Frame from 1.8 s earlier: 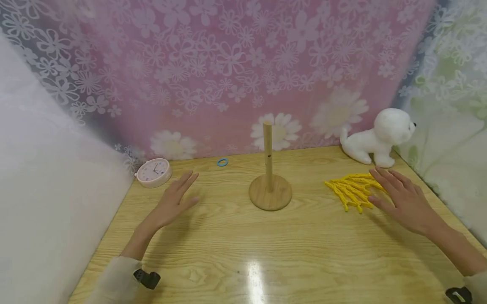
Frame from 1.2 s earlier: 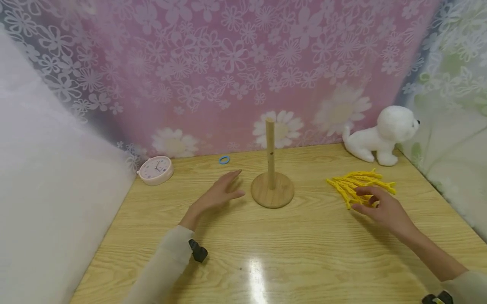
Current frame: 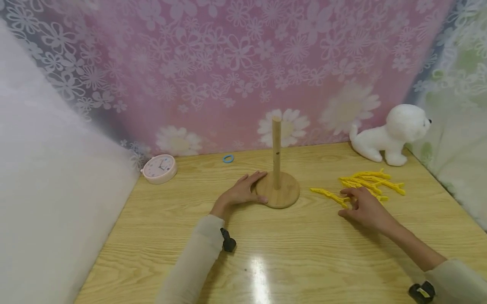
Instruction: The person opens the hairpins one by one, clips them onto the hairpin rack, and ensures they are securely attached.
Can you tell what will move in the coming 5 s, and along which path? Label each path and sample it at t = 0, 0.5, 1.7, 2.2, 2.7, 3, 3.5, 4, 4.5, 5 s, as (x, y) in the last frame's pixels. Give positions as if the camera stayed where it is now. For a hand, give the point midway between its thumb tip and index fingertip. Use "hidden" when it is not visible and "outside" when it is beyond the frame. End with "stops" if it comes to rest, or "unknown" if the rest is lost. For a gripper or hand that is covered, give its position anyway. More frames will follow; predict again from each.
yellow hairpin: (330, 195) (329, 192) (305, 175) (291, 178) (280, 183) stops
right hand: (343, 202) (345, 197) (322, 176) (306, 177) (297, 182) (296, 184) (294, 184) (292, 184) (301, 181) (329, 178)

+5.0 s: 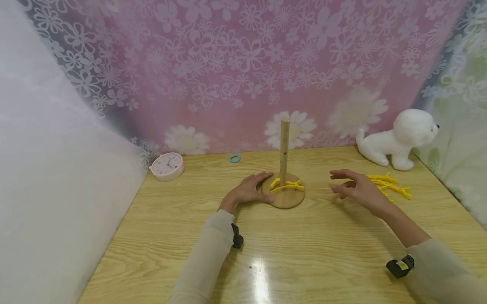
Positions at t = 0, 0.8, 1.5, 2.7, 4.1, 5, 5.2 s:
yellow hairpin: (366, 196) (366, 196) (365, 196) (349, 195) (312, 175) (291, 175) (290, 176)
right hand: (335, 179) (375, 193) (374, 204) (366, 200) (327, 177) (308, 172) (305, 172)

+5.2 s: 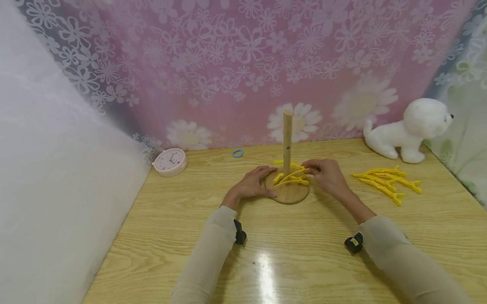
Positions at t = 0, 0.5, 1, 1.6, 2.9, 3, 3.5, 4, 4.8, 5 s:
right hand: (309, 167) (307, 169) (305, 171) (304, 175) (339, 182) (346, 182) (378, 188) (395, 193) (399, 194) (395, 191)

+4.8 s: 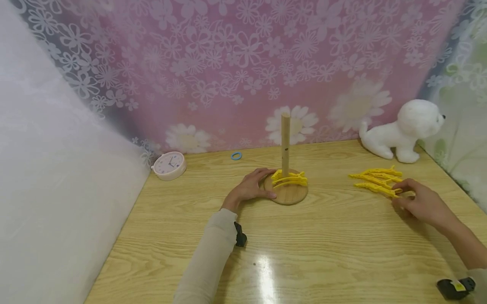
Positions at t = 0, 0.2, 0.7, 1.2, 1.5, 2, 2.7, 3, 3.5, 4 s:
yellow hairpin: (377, 188) (375, 187) (357, 175) (339, 167) (330, 165) (314, 160) (295, 165) (291, 168) (290, 170) (290, 172)
right hand: (395, 193) (391, 191) (372, 180) (354, 172) (344, 169) (331, 162) (310, 163) (304, 166) (303, 168) (301, 170)

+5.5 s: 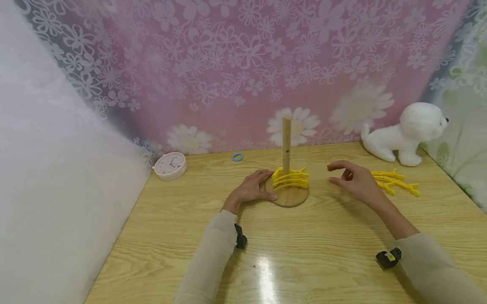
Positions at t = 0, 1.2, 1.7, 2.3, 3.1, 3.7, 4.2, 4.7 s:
yellow hairpin: (384, 187) (374, 182) (366, 184) (364, 184) (357, 174) (336, 163) (314, 163) (302, 164)
right hand: (332, 174) (391, 183) (384, 186) (379, 189) (372, 177) (350, 164) (330, 161) (317, 161)

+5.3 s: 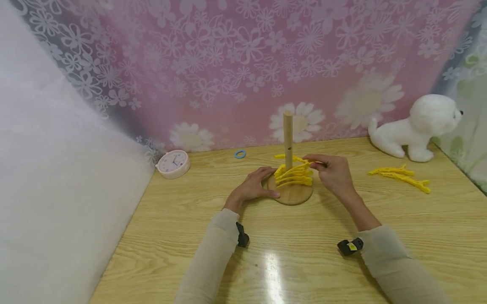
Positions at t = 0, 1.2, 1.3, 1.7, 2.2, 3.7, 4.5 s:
right hand: (312, 160) (306, 163) (306, 163) (305, 165) (314, 161) (415, 169) (419, 183)

